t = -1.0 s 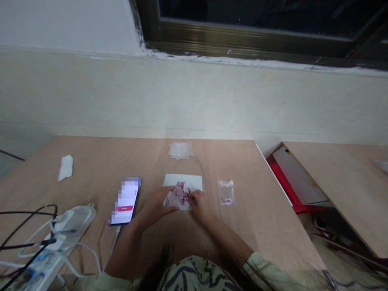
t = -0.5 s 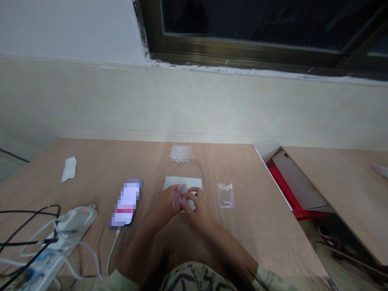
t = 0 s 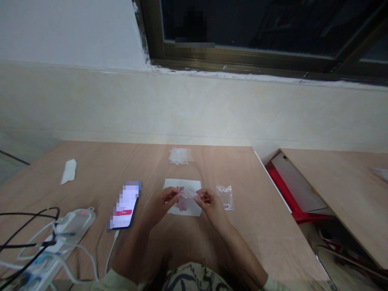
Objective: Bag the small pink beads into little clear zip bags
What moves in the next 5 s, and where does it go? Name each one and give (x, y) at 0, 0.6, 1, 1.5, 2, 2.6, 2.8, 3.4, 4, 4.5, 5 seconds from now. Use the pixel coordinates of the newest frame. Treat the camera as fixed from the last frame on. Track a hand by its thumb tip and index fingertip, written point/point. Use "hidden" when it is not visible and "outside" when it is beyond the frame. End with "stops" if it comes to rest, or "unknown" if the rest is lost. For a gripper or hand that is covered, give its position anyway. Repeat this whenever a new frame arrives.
small clear zip bag: (188, 199) (188, 205) (188, 205) (197, 204) (225, 198) stops
small clear zip bag: hidden hidden hidden hidden hidden (188, 154) (192, 168) (178, 204) (178, 202) (180, 198) (176, 200)
left hand: (179, 196)/(182, 197) (182, 201)/(183, 203) (187, 200)/(186, 206) (186, 200)/(188, 199) (172, 193)/(173, 197) (168, 187)/(169, 190) (170, 183)/(173, 180) (180, 207)/(179, 210) (178, 199)/(177, 203) (174, 195)/(172, 199) (173, 202)/(180, 190)
right hand: (196, 198)/(196, 196) (197, 198)/(198, 201) (193, 199)/(194, 201) (206, 204)/(206, 210) (227, 189)/(232, 188) (194, 159)/(191, 158) (198, 168)/(194, 168) (181, 202)/(183, 206) (179, 194)/(183, 199) (185, 196)/(187, 200) (184, 201)/(185, 206)

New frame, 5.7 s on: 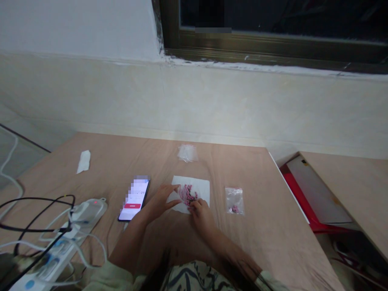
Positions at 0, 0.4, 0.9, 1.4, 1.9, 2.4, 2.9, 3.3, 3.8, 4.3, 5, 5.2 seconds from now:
right hand: (192, 209)/(188, 208) (195, 202)/(193, 203) (198, 193)/(196, 192) (192, 190)/(192, 189) (199, 194)/(198, 193) (197, 192)/(196, 189) (196, 192)/(194, 191) (198, 200)/(196, 197) (192, 195)/(191, 195) (194, 201)/(194, 200) (197, 205)/(195, 204) (198, 203)/(195, 204)

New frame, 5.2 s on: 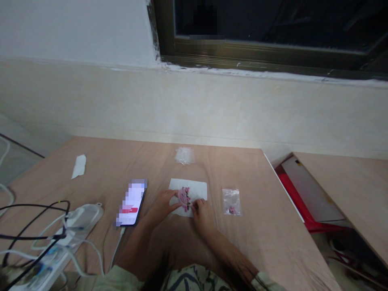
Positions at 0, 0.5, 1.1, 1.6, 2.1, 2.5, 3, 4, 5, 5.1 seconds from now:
small clear zip bag: (182, 197) (185, 201) (191, 201) (191, 206) (189, 207) (191, 205) (230, 199) stops
small clear zip bag: hidden hidden hidden hidden hidden hidden hidden (186, 156) (193, 197) (190, 196)
left hand: (181, 205)/(180, 194) (185, 202)/(185, 193) (183, 196)/(184, 200) (189, 203)/(188, 205) (186, 202)/(187, 205) (186, 195)/(185, 197) (176, 198)/(176, 204) (173, 190)/(173, 196) (181, 204)/(181, 205) (182, 204)/(182, 206)
right hand: (196, 206)/(193, 206) (190, 200)/(187, 200) (200, 194)/(200, 197) (196, 198)/(196, 201) (196, 201)/(199, 206) (198, 207)/(199, 213) (239, 201)/(238, 200) (196, 161)/(193, 162) (205, 201)/(206, 199) (206, 201)/(211, 196)

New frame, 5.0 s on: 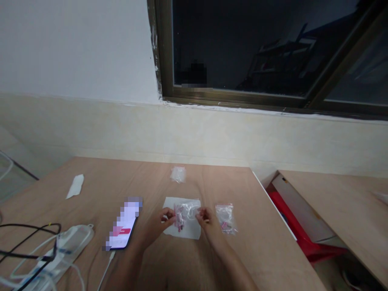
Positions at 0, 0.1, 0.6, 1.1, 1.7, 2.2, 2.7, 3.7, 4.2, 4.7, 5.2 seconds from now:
small clear zip bag: (187, 212) (184, 210) (181, 227) (178, 213) (178, 216) (176, 214) (176, 214) (176, 214) (176, 216) (175, 212) (174, 215)
left hand: (175, 218)/(175, 220) (176, 218)/(176, 221) (178, 226)/(175, 232) (171, 214)/(178, 203) (176, 225)/(176, 209) (173, 223)/(175, 208) (175, 224)/(176, 210) (174, 223)/(173, 208) (174, 227)/(175, 212) (173, 220)/(172, 205) (172, 225)/(171, 210)
right hand: (197, 216)/(199, 214) (198, 215)/(203, 210) (186, 226)/(185, 230) (184, 217)/(184, 222) (189, 213)/(189, 217) (188, 220)/(185, 219) (183, 217)/(184, 216) (184, 222)/(185, 223) (185, 219)/(184, 221) (184, 223)/(183, 221) (186, 225)/(183, 221)

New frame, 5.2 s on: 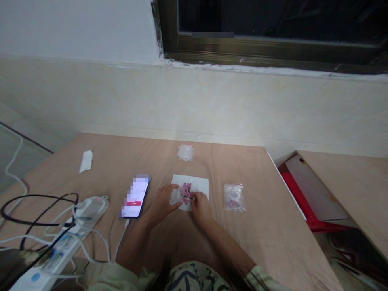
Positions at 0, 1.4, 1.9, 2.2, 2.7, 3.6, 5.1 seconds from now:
small clear zip bag: (182, 193) (183, 192) (181, 192) (182, 193) (181, 188) (173, 188) (191, 197)
left hand: (179, 202)/(178, 188) (181, 201)/(181, 188) (178, 200)/(178, 187) (180, 201)/(180, 188) (184, 193)/(181, 181) (175, 194)/(172, 181) (185, 192)/(186, 192)
right hand: (193, 201)/(190, 198) (190, 193)/(189, 194) (187, 201)/(184, 200) (188, 193)/(187, 194) (185, 197)/(186, 189) (181, 202)/(179, 203) (198, 192)/(199, 195)

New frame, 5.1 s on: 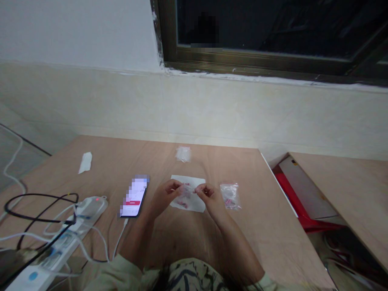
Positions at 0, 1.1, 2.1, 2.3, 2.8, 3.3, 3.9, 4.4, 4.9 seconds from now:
small clear zip bag: (189, 194) (191, 190) (190, 192) (190, 189) (191, 190) (209, 192) (229, 194) stops
small clear zip bag: hidden hidden hidden hidden hidden hidden hidden (185, 152) (195, 194)
left hand: (183, 189)/(184, 189) (186, 184)/(185, 188) (188, 183)/(187, 190) (189, 182)/(188, 188) (185, 182)/(185, 188) (179, 183)/(181, 187) (176, 185)/(178, 191) (174, 180)/(176, 185) (185, 191)/(187, 195)

